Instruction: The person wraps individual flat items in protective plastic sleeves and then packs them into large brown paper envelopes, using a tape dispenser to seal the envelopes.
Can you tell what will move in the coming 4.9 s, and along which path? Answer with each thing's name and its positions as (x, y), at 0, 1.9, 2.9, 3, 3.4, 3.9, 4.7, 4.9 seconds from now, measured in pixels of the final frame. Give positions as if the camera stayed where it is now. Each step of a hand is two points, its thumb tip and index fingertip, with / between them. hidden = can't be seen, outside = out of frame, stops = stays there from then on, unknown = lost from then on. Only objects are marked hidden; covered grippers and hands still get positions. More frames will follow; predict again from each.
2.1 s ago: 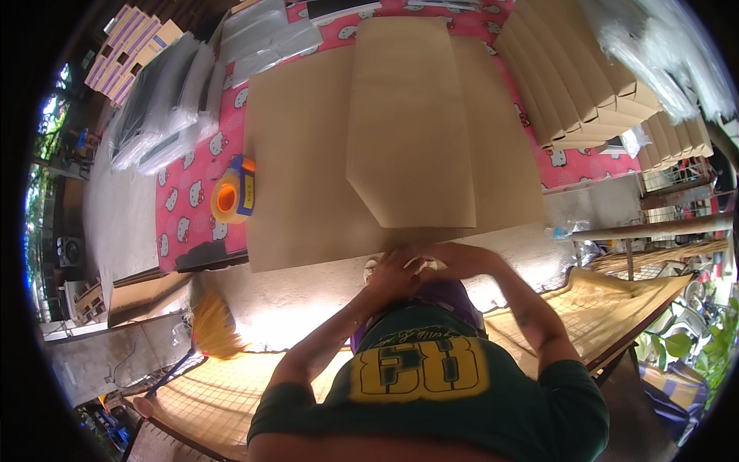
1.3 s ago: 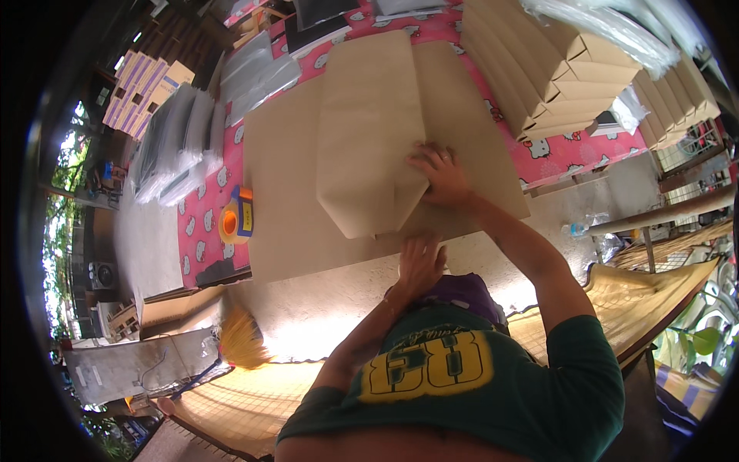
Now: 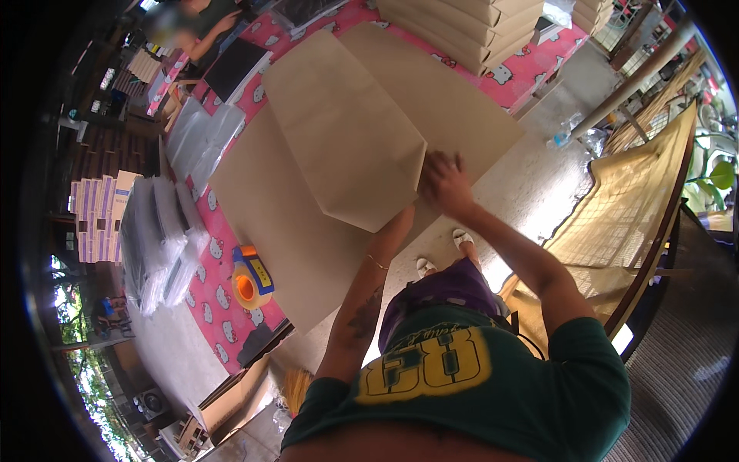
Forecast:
left hand: (409, 204)/(402, 190) (339, 196)/(357, 189) (366, 195)/(353, 158) (366, 198)/(352, 160) (363, 202)/(354, 167) (390, 224)/(390, 194) (361, 234)/(354, 205) (377, 238)/(362, 209)
right hand: (427, 186)/(423, 166) (328, 202)/(331, 195) (392, 175)/(366, 140) (396, 179)/(366, 142) (398, 180)/(368, 146) (402, 202)/(388, 188) (394, 200)/(382, 188) (393, 202)/(381, 190)

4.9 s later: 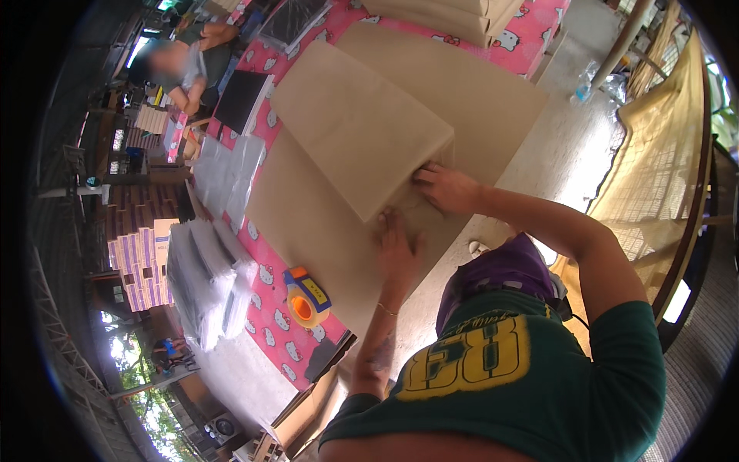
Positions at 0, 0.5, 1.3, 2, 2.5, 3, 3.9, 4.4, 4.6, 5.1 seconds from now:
brown paper package: (359, 128) (357, 129) (361, 126) (358, 128) (354, 122) (357, 122) (352, 113) (356, 120) stops
orange and blue tape dispenser: (306, 299) (306, 299) (306, 299) (306, 299) (306, 299) (306, 299) (347, 153) (384, 151) (355, 189) (314, 221)
left hand: (421, 236)/(399, 211) (450, 243)/(438, 215) (410, 219)/(407, 195) (397, 185)/(399, 176) (400, 172)/(392, 174) (394, 167)/(384, 169) (343, 169)/(340, 136) (406, 142)/(404, 127) (372, 184)/(369, 165) (329, 202)/(320, 203)
right hand: (429, 198)/(414, 187) (426, 198)/(411, 186) (445, 181)/(427, 170) (438, 158)/(420, 141) (412, 162)/(419, 147) (416, 165)/(434, 123) (418, 164)/(449, 117) (416, 162)/(450, 117) (416, 162)/(438, 120) (416, 161)/(430, 119)

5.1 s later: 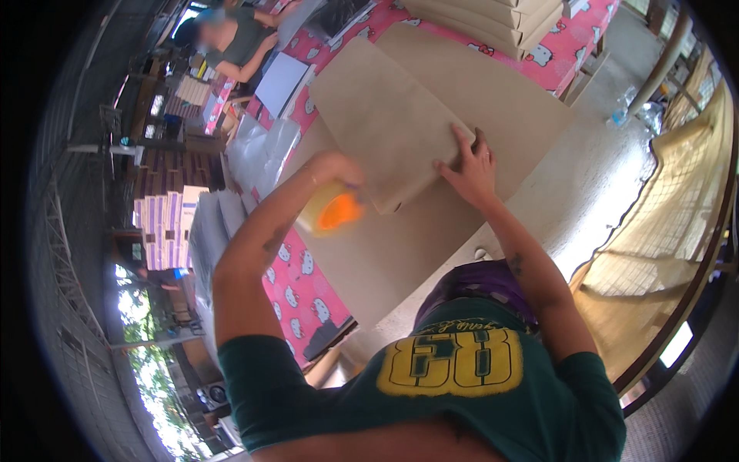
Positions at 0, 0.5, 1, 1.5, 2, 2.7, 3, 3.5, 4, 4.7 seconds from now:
brown paper package: (389, 121) (386, 114) (373, 116) (386, 119) (365, 109) (286, 128) (288, 121) (236, 194) (261, 260) (285, 177)
orange and blue tape dispenser: (334, 208) (314, 280) (306, 302) stops
left hand: (351, 193)/(343, 193) (329, 279)/(314, 265) (413, 193)/(387, 173) (357, 149)/(340, 150) (323, 139)/(321, 136) (241, 187)/(231, 175) (253, 186)/(242, 172) (264, 244)/(240, 242) (276, 322)/(241, 329) (231, 270)/(235, 228)
right hand: (438, 165)/(456, 126) (376, 224)/(381, 179) (407, 181)/(399, 151) (423, 102)/(432, 89) (390, 75)/(400, 63) (325, 75)/(328, 30) (339, 68)/(340, 26) (271, 221)/(273, 150) (289, 193)/(290, 172) (391, 26)/(352, 30)

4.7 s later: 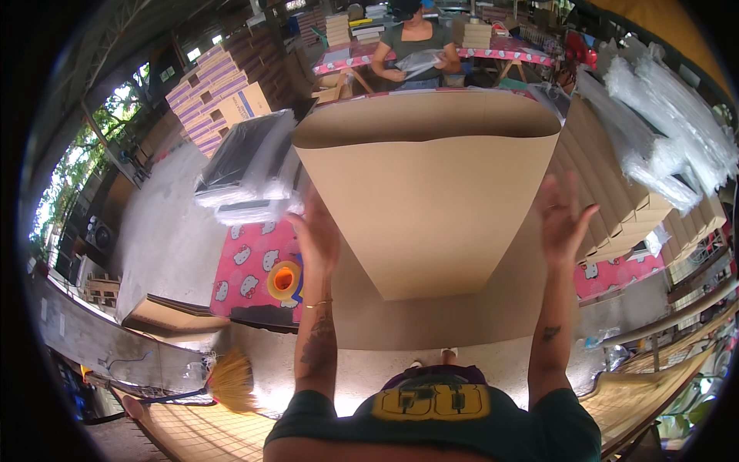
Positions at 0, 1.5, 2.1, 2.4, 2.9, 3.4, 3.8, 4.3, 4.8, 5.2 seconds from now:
brown paper package: (430, 202) (470, 203) (460, 246) (458, 249) (460, 247) (461, 250) (462, 251) (459, 252) (460, 252) (456, 247)
left hand: (319, 211)/(337, 181) (418, 204)/(417, 176) (438, 257)/(442, 236) (436, 250)/(435, 240) (433, 244)/(435, 237) (412, 297)/(411, 289) (412, 303)/(414, 294) (413, 309)/(419, 295) (427, 327)/(424, 307) (448, 353)/(446, 326)
right hand: (578, 206)/(548, 173) (517, 218)/(524, 195) (416, 363)/(413, 344) (386, 336)/(403, 310) (422, 309)/(432, 297) unknown

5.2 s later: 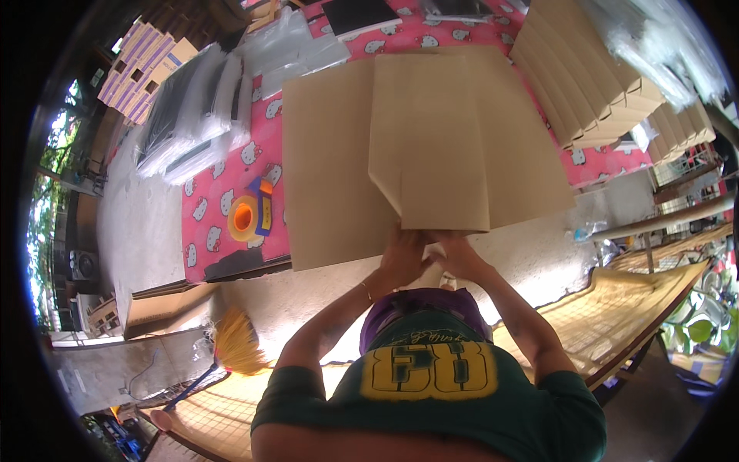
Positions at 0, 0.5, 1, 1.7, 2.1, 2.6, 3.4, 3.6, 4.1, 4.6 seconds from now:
brown paper package: (427, 136) (427, 136) (428, 129) (432, 129) (433, 127) (429, 123) (439, 126) (431, 130) (429, 135) (430, 128)
left hand: (439, 257)/(431, 227) (452, 218)/(444, 208) (460, 207)/(448, 192) (481, 207)/(466, 193) (467, 210)/(458, 195) (456, 216)/(453, 201) (453, 247)/(453, 235) (382, 194)/(387, 195) (394, 174)/(404, 178) (446, 200)/(449, 206)
right hand: (438, 242)/(433, 225) (482, 194)/(469, 163) (466, 182)/(471, 153) (440, 229)/(455, 201) (475, 201)/(483, 184) (473, 198)/(467, 200) (443, 220)/(434, 233) (418, 168)/(421, 163) (404, 157)/(402, 153) (430, 134)/(428, 131)

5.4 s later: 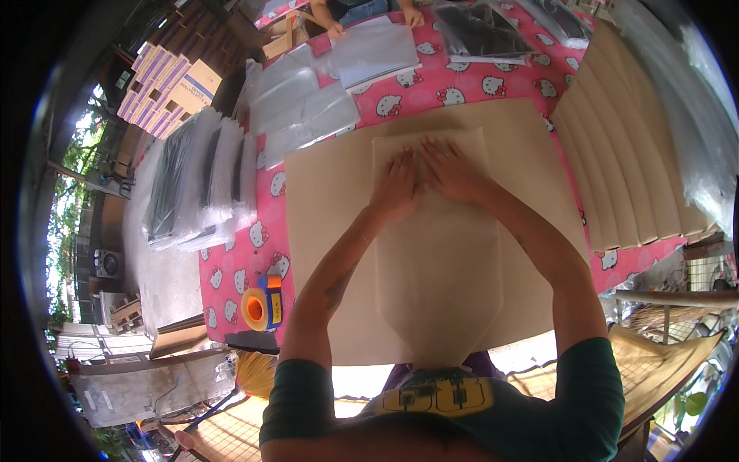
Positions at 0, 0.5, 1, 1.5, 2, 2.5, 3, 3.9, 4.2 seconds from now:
brown paper package: (436, 237) (436, 239) (439, 225) (439, 229) (439, 226) (441, 239) (448, 228) (431, 220) (439, 226)
left hand: (424, 181)/(411, 152) (419, 301)/(428, 271) (411, 303)/(434, 293) (409, 329)/(426, 305) (416, 316)/(430, 295) (421, 288)/(430, 282) (436, 283)/(423, 277) (428, 264)/(420, 252) (275, 287)/(248, 275)
right hand: (427, 175)/(423, 148) (448, 294)/(449, 257) (464, 307)/(461, 285) (457, 317)/(450, 298) (464, 306)/(459, 292) (475, 298)/(475, 284) (446, 284)/(458, 276) (456, 278)/(504, 259) (454, 282)/(504, 263)

